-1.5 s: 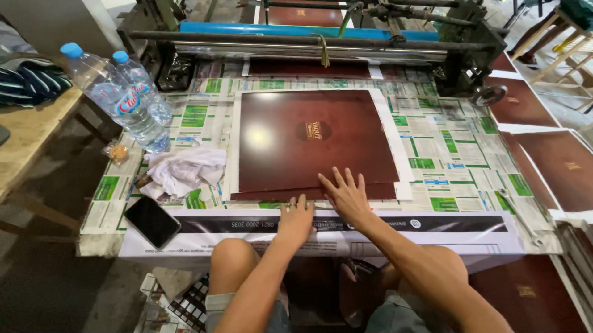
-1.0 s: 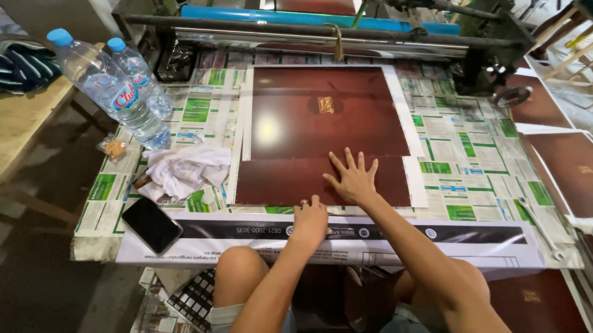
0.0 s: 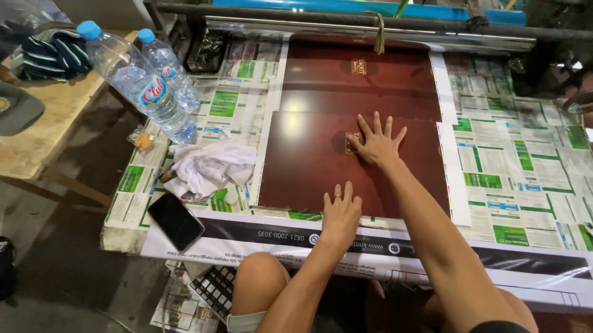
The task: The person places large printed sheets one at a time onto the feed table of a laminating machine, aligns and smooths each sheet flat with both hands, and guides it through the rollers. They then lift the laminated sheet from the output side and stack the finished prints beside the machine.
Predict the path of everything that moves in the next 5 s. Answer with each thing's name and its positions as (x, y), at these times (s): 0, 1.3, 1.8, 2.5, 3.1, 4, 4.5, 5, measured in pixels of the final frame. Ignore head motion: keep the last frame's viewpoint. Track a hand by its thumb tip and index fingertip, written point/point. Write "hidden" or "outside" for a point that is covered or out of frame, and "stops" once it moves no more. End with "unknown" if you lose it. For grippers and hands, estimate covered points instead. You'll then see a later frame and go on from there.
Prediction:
maroon printed sheet with gold logo: (359, 76) outside hidden hidden hidden hidden hidden hidden
maroon printed sheet with gold logo: (352, 159) (360, 118) (359, 91) (362, 72) (358, 67) hidden hidden hidden
maroon printed sheet with gold logo: hidden (348, 183) (348, 183) (348, 183) (354, 146) (357, 101) (359, 81) (361, 66)
left hand: (352, 214)/(352, 202) (355, 245)/(349, 209) (354, 230)/(350, 203) (353, 207)/(358, 196) (353, 209)/(361, 198) (356, 242)/(350, 211) (354, 229)/(354, 213) (347, 203)/(351, 189)
right hand: (348, 138)/(360, 115) (358, 187)/(366, 159) (362, 160)/(370, 133) (356, 148)/(368, 122) (374, 202)/(367, 178) (360, 169)/(367, 143) (357, 145)/(366, 120) (356, 174)/(361, 145)

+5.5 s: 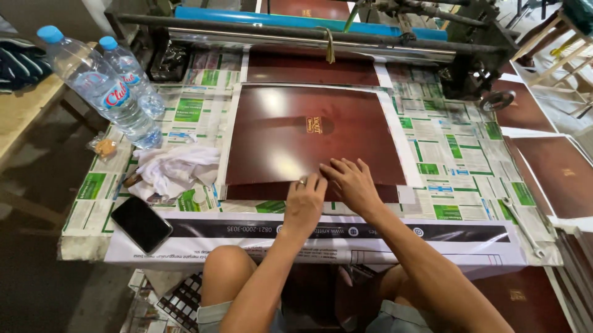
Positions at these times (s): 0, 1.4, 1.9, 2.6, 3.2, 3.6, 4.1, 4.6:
maroon printed sheet with gold logo: (314, 133) (308, 80) (311, 71) (314, 67) hidden hidden hidden hidden
maroon printed sheet with gold logo: (264, 192) (264, 192) (264, 192) (315, 135) (313, 120) (313, 100) (315, 89) (315, 80)
left hand: (317, 193)/(321, 180) (328, 224)/(317, 201) (315, 196)/(316, 178) (320, 190)/(326, 176) (326, 233)/(317, 198) (328, 230)/(318, 201) (330, 226)/(319, 202) (317, 204)/(317, 184)
right hand: (330, 185)/(322, 165) (313, 146)/(320, 124) (312, 140)/(319, 118) (338, 182)/(329, 160) (321, 185)/(323, 161) (321, 162)/(325, 139) (322, 149)/(327, 127) (320, 136)/(327, 116)

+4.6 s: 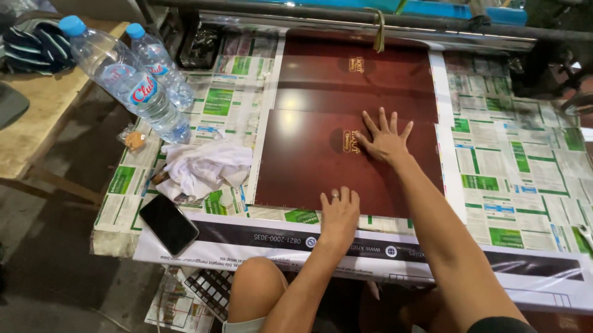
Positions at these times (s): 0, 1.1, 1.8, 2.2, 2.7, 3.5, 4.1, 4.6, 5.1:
maroon printed sheet with gold logo: (357, 72) (359, 45) hidden hidden hidden hidden hidden hidden hidden
maroon printed sheet with gold logo: (348, 159) (355, 136) (351, 93) (355, 82) (362, 70) (363, 54) hidden hidden hidden
maroon printed sheet with gold logo: hidden hidden (346, 168) (346, 168) (346, 168) (360, 140) (348, 111) (344, 86) (355, 77)
left hand: (349, 214)/(350, 192) (372, 242)/(351, 208) (368, 235)/(355, 214) (368, 234)/(355, 215) (351, 211)/(356, 183) (365, 230)/(362, 213) (362, 242)/(352, 208) (358, 223)/(352, 206) (354, 209)/(355, 186)
right hand: (356, 136)/(365, 112) (360, 204)/(354, 179) (358, 161)/(362, 136) (359, 145)/(365, 120) (358, 137)/(369, 113) (378, 188)/(369, 170) (357, 180)/(361, 154) (357, 148)/(362, 124) (355, 139)/(365, 116)

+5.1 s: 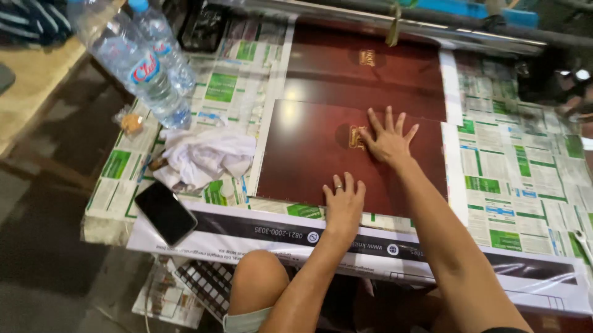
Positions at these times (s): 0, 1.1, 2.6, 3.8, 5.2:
maroon printed sheet with gold logo: (367, 67) (384, 37) hidden hidden hidden
maroon printed sheet with gold logo: (352, 154) (364, 132) (367, 64) (392, 46) hidden
maroon printed sheet with gold logo: hidden hidden (352, 147) (370, 137) (388, 136)
left hand: (354, 204)/(357, 180) (359, 241)/(356, 208) (348, 196)/(351, 174) (353, 190)/(360, 177) (393, 225)/(396, 220)
right hand: (360, 132)/(371, 109) (365, 196)/(365, 168) (362, 146)/(374, 118) (392, 194)/(376, 174) (406, 181)/(407, 168)

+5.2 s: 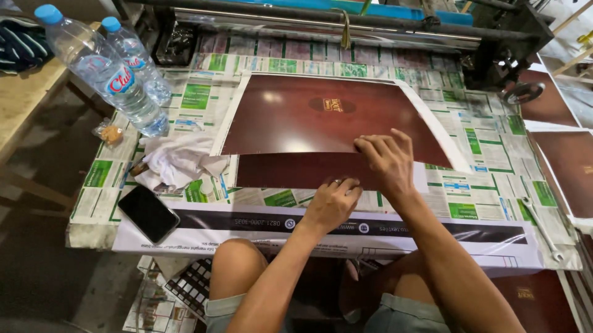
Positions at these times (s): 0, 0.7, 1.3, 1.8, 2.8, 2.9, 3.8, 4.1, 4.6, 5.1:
maroon printed sheet with gold logo: (333, 114) (338, 128) (313, 119) (322, 102) (320, 68) (320, 64) (326, 48) (326, 48) hidden hidden
maroon printed sheet with gold logo: (310, 171) (320, 164) (317, 184) (324, 178) (323, 148) (321, 146) (325, 124) (330, 121) (323, 90) (323, 74)
left hand: (355, 196)/(357, 192) (353, 196)/(359, 177) (328, 195)/(338, 198) (337, 201)/(348, 206) (333, 196)/(341, 202) (332, 197)/(341, 202) (344, 202)/(338, 180) (337, 220)/(332, 186) (341, 226)/(334, 187) (342, 224)/(333, 186)
right hand: (358, 154)/(356, 143) (408, 134)/(405, 132) (339, 165)/(331, 151) (350, 147)/(343, 132) (343, 104)/(337, 98) (343, 102)/(337, 95) (360, 174)/(347, 157) (332, 188)/(331, 163) (323, 156)/(330, 132) (323, 138)/(331, 115)

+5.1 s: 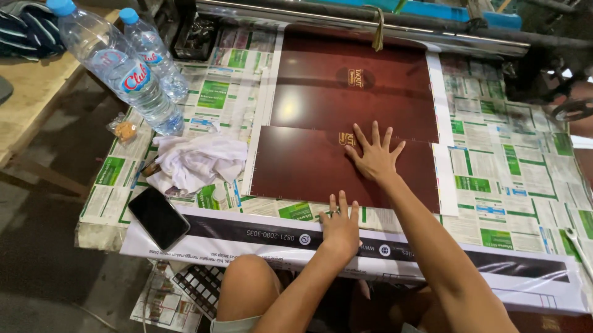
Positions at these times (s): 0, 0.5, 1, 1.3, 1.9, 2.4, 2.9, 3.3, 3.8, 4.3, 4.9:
maroon printed sheet with gold logo: (356, 83) (352, 68) (373, 66) (373, 66) (373, 66) hidden hidden hidden hidden hidden hidden
maroon printed sheet with gold logo: (345, 168) (345, 168) (345, 168) (377, 173) (385, 164) (329, 130) (331, 91) (345, 79) (399, 74) (399, 74) hidden
maroon printed sheet with gold logo: hidden hidden hidden hidden hidden (324, 187) (324, 187) (324, 187) (367, 158) (372, 149) (352, 122)
left hand: (360, 244)/(354, 201) (352, 237)/(351, 199) (329, 194)/(333, 180) (324, 196)/(328, 184) (339, 230)/(323, 198) (344, 228)/(325, 198) (347, 231)/(329, 197) (333, 216)/(327, 194) (317, 200)/(320, 185) (344, 234)/(336, 204) (345, 227)/(337, 205)
right hand: (346, 149)/(356, 124) (343, 128)/(355, 106) (357, 222)/(359, 187) (362, 225)/(356, 183) (348, 206)/(351, 179) (337, 181)/(345, 155) (344, 151)/(351, 126) (341, 148)/(351, 121) (355, 221)/(357, 181) (364, 201)/(359, 181) (347, 185)/(359, 158)

